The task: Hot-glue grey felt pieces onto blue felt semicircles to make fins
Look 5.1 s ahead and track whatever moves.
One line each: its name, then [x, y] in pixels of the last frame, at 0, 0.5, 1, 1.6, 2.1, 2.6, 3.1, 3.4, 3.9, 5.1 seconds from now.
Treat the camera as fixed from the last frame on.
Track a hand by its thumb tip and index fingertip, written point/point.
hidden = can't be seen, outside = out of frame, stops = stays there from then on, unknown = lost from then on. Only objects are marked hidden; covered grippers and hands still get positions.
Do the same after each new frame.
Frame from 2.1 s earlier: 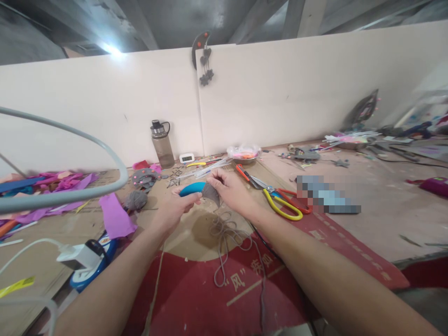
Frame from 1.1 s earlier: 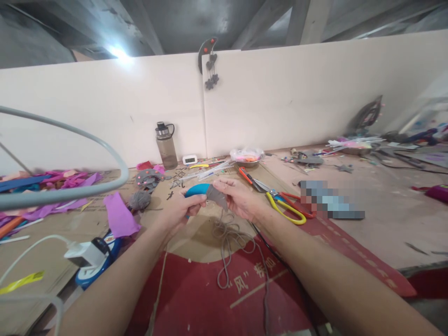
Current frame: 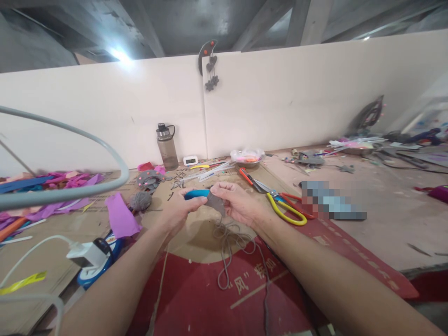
left hand: [208, 198]/[205, 197] [196, 188]/[203, 192] unknown
right hand: [211, 189]/[215, 196] [214, 185]/[218, 192] [220, 184]/[223, 190] [211, 190]/[213, 199] [212, 201]/[214, 204] [210, 198]/[212, 202] [213, 198]/[211, 200] [213, 197]/[212, 201] [211, 197]/[214, 202] [209, 199]/[211, 201]

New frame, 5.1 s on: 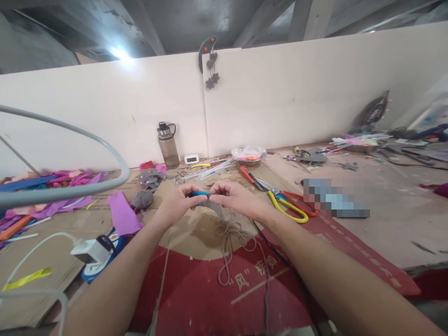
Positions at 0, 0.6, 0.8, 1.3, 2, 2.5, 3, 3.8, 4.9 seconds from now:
blue felt crescent with grey end: [203, 195] [200, 180] [192, 182] [176, 177] [174, 175] [178, 175] [166, 174] [163, 175] [162, 175]
blue hot glue gun: hidden hidden hidden hidden [227, 189] [226, 182] [224, 171] [215, 183] [215, 186]
left hand: [207, 196]/[205, 198] [210, 188]/[206, 193] [206, 186]/[202, 196] [192, 180]/[191, 183] [189, 180]/[186, 179] [190, 180]/[185, 185] [180, 175]/[175, 183] stops
right hand: [210, 197]/[212, 199] [216, 184]/[219, 187] [213, 188]/[215, 189] [214, 187]/[214, 196] [232, 204]/[238, 199] unknown

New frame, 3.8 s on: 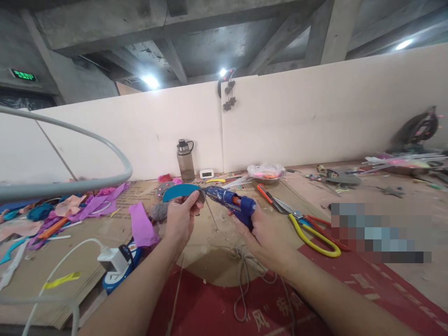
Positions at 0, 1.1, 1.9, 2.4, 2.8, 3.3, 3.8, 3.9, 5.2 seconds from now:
blue felt crescent with grey end: [183, 190] [183, 190] [173, 196] [172, 198] [170, 196] [172, 199] [169, 196] [169, 196] [173, 195]
blue hot glue gun: [233, 202] [233, 205] [243, 198] [241, 199] [238, 199] [240, 200] [239, 200] [239, 200] [242, 194]
left hand: [199, 192]/[196, 198] [199, 192]/[197, 197] [193, 195]/[188, 191] stops
right hand: [236, 216]/[232, 204] [237, 220]/[232, 201] [242, 216]/[236, 209] [241, 217]/[235, 212] [241, 219]/[235, 212] [241, 218]/[235, 212] [241, 219]/[236, 215] [241, 219]/[236, 212] [243, 210]/[240, 202]

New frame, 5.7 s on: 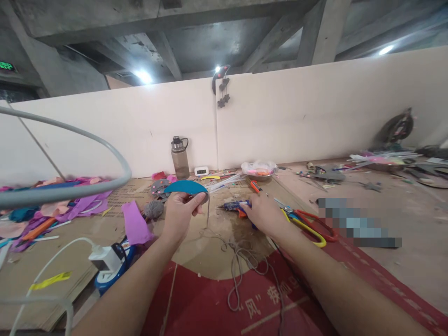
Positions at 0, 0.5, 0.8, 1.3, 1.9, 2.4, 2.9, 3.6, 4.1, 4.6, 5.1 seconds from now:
blue felt crescent with grey end: [187, 187] [190, 190] [196, 191] [198, 191] [200, 191] [205, 190] [223, 188] [226, 187] [221, 186] [222, 191] [225, 193]
blue hot glue gun: [238, 207] [255, 202] stops
left hand: [204, 194]/[202, 201] [208, 195]/[204, 201] [212, 197]/[213, 198] [214, 198]/[215, 198] [216, 201]/[217, 200] [216, 201]/[208, 197] [217, 202]/[216, 204] [215, 201]/[216, 206] [206, 196]/[207, 199] [208, 197]/[210, 199] [209, 198]/[210, 201]
right hand: [242, 202]/[248, 205] [216, 197]/[215, 197] [222, 194]/[221, 198] [224, 193]/[223, 201] [222, 197]/[223, 204] [221, 201]/[222, 207] [220, 202]/[222, 208] [221, 202]/[219, 207] [224, 201]/[223, 205] [228, 196]/[228, 203] [219, 202]/[229, 209]

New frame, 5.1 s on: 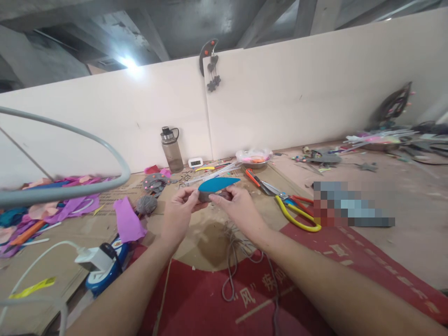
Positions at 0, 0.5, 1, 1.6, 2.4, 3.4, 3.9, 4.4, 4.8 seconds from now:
blue felt crescent with grey end: [216, 185] [221, 181] [205, 176] [155, 161] [186, 167] [197, 171] stops
blue hot glue gun: [248, 192] [248, 192] [248, 192] [248, 192] [232, 179] [219, 186] stops
long grey yarn: [236, 257] [236, 257] [234, 261] [207, 303] stops
left hand: [199, 191]/[201, 193] [202, 193]/[207, 194] [189, 186]/[190, 188] [152, 177]/[150, 181] [174, 179]/[176, 182] [183, 184]/[187, 185] stops
right hand: [210, 194]/[221, 201] [216, 188]/[218, 196] [209, 201]/[207, 203] [201, 233]/[206, 241] [237, 193]/[236, 188] [218, 199]/[215, 189] stops

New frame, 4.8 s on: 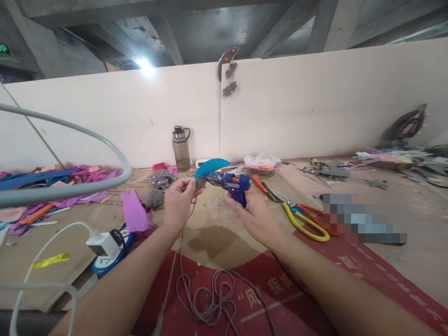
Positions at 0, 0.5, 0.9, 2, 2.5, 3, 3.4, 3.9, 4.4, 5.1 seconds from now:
blue felt crescent with grey end: [210, 167] [209, 166] [208, 164] [205, 164] [205, 164] [216, 173] [211, 168] [219, 171] [220, 171] [217, 169]
blue hot glue gun: [233, 184] [235, 182] [236, 180] [238, 179] [238, 188] [250, 201] [250, 201] hidden hidden hidden
right hand: [230, 196]/[226, 190] [232, 195]/[228, 187] [233, 195]/[230, 186] [235, 193]/[232, 186] [232, 198]/[234, 195] [212, 193]/[217, 189] [210, 184]/[211, 187] [221, 181]/[219, 186] stops

